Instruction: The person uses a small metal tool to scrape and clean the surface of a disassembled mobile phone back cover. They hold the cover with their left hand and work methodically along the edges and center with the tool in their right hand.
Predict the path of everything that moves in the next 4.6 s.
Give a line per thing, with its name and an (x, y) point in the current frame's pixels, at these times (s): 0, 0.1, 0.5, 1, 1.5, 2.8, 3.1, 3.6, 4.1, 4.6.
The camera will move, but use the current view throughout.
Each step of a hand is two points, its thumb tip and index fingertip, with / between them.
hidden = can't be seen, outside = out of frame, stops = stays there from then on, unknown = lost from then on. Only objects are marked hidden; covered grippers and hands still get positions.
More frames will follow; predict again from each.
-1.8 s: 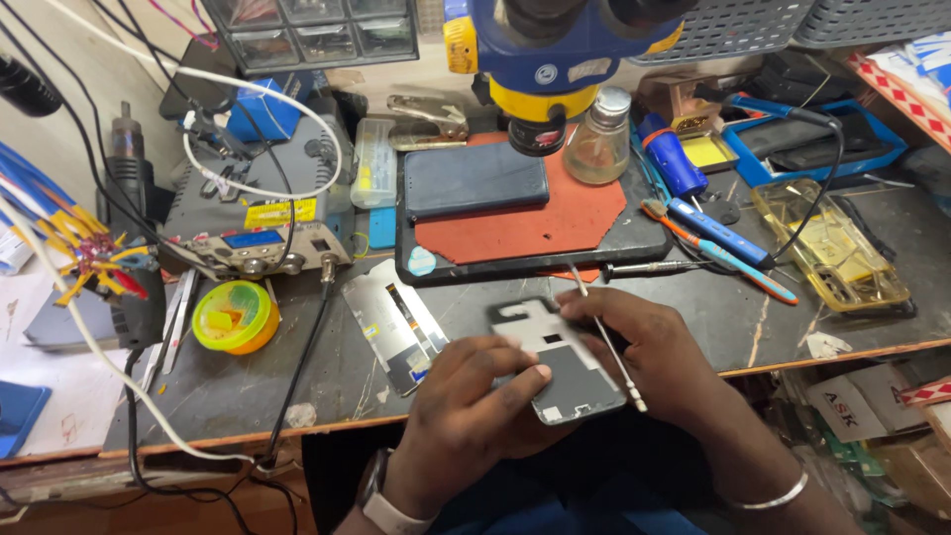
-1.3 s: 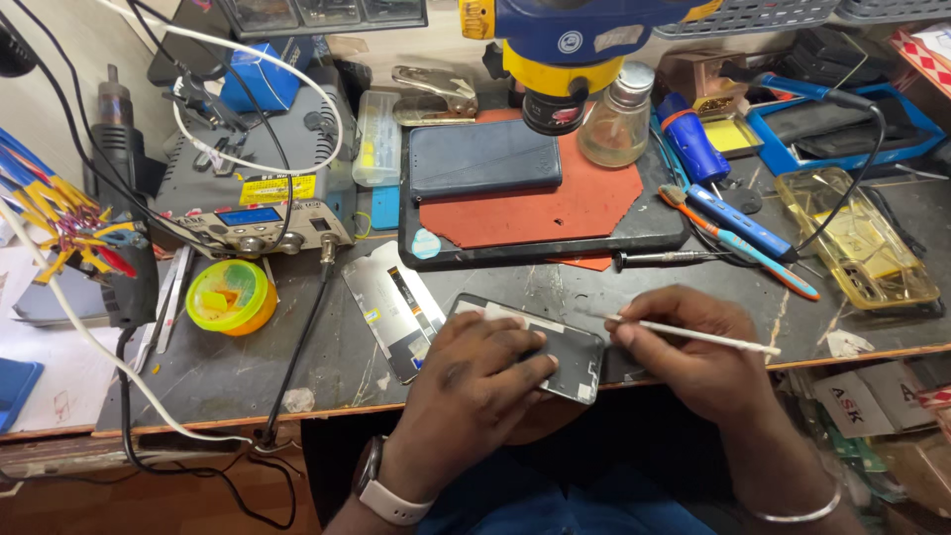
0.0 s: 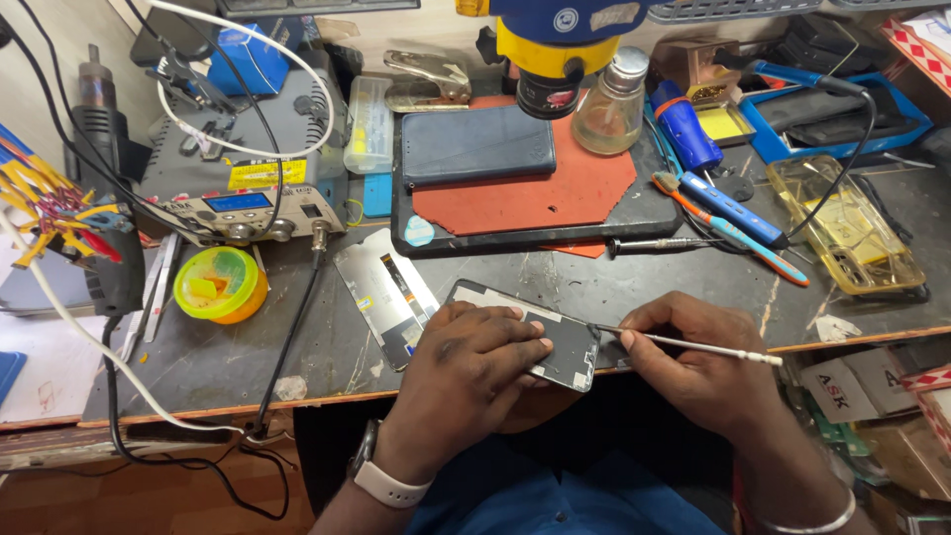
thin metal scraper tool: (685, 343) (682, 342) (665, 345) (665, 352) (661, 354) (579, 314) (643, 338) (633, 337) stops
right hand: (628, 336)/(634, 328) (627, 336)/(633, 328) (608, 333)/(615, 327) (603, 339)/(613, 331) (602, 340)/(612, 330) (543, 317)/(548, 306) (583, 331)/(591, 320) (577, 329)/(583, 318) stops

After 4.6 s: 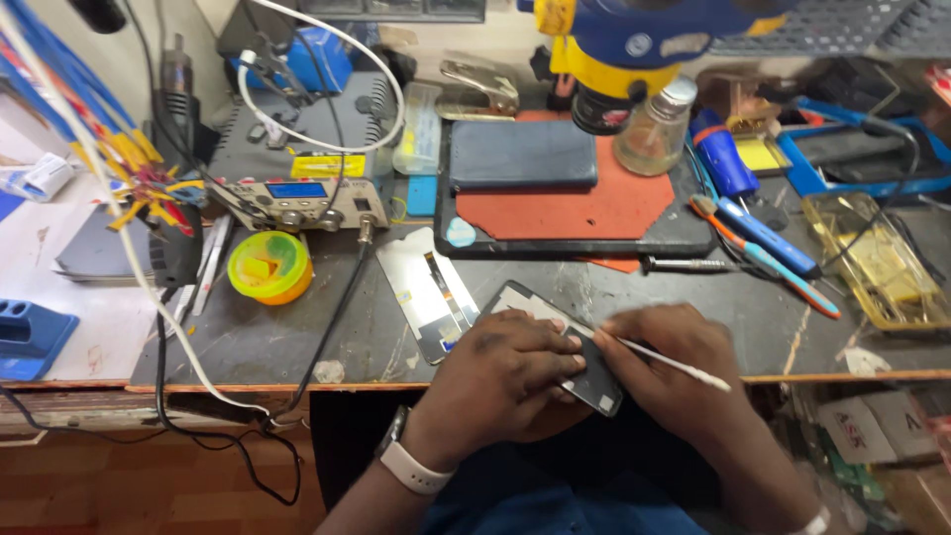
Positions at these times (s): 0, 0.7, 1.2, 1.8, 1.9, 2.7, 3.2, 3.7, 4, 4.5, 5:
thin metal scraper tool: (654, 355) (587, 311) (586, 308) (700, 383) (706, 388) (693, 388) (717, 401) (666, 384) (707, 411) (693, 398) (626, 345)
right hand: (601, 344)/(608, 337) (552, 309)/(560, 306) (552, 305)/(558, 301) (648, 369)/(644, 350) (651, 370)/(648, 352) (641, 371)/(640, 356) (660, 381)/(661, 371) (620, 365)/(620, 352) (651, 386)/(648, 370) (638, 377)/(637, 362) (586, 333)/(576, 316)

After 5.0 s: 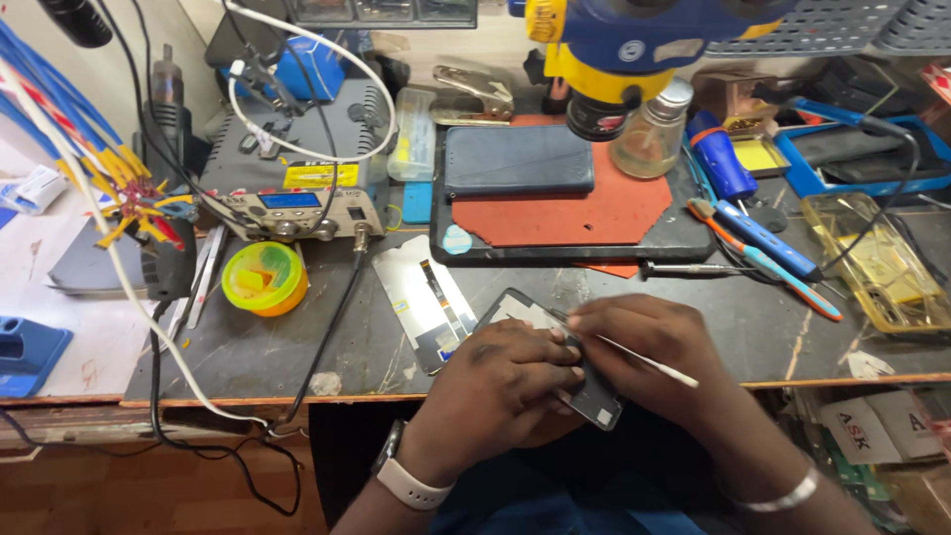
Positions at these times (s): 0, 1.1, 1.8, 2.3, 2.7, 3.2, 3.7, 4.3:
thin metal scraper tool: (626, 349) (615, 341) (609, 338) (616, 340) (630, 340) (621, 346) (586, 327) (609, 323)
right hand: (585, 337)/(575, 320) (574, 330)/(570, 317) (566, 327)/(561, 315) (572, 332)/(568, 317) (584, 331)/(581, 319) (577, 334)/(573, 319) (552, 318)/(546, 305) (565, 317)/(561, 303)

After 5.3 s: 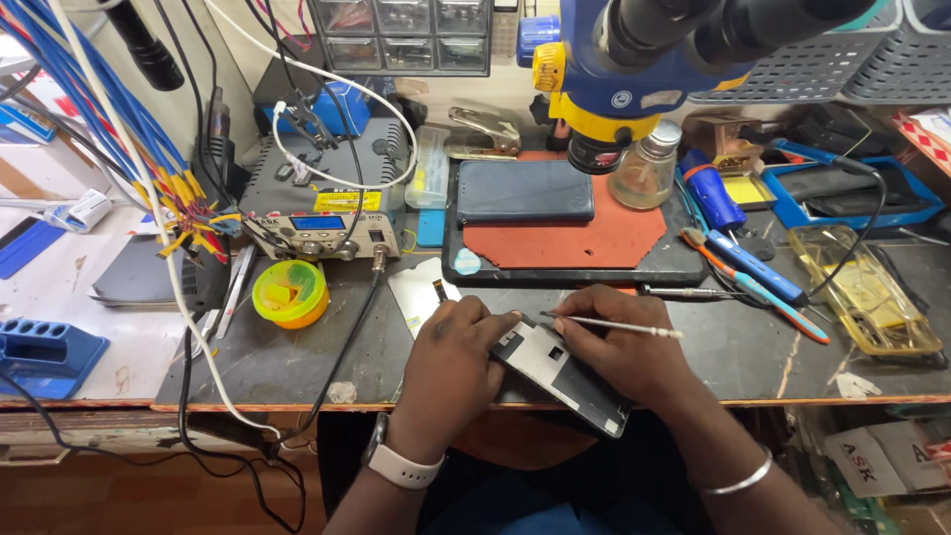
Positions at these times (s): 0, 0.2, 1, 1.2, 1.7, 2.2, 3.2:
black and silver phone cover: (560, 373) (559, 376) (559, 368) (556, 362) (548, 355) (557, 360) (559, 369)
thin metal scraper tool: (611, 324) (608, 335) (593, 326) (583, 320) (562, 310) (591, 325) (678, 359)
left hand: (491, 358)/(518, 316) (491, 359)/(519, 316) (488, 353)/(514, 301) (487, 349)/(510, 300) (482, 335)/(504, 296) (491, 346)/(513, 301) (485, 352)/(512, 303)
right hand: (558, 323)/(561, 308) (557, 333)/(560, 319) (549, 328)/(550, 317) (540, 321)/(545, 315) (525, 316)/(528, 308) (547, 327)/(548, 321) (610, 350)/(617, 335)

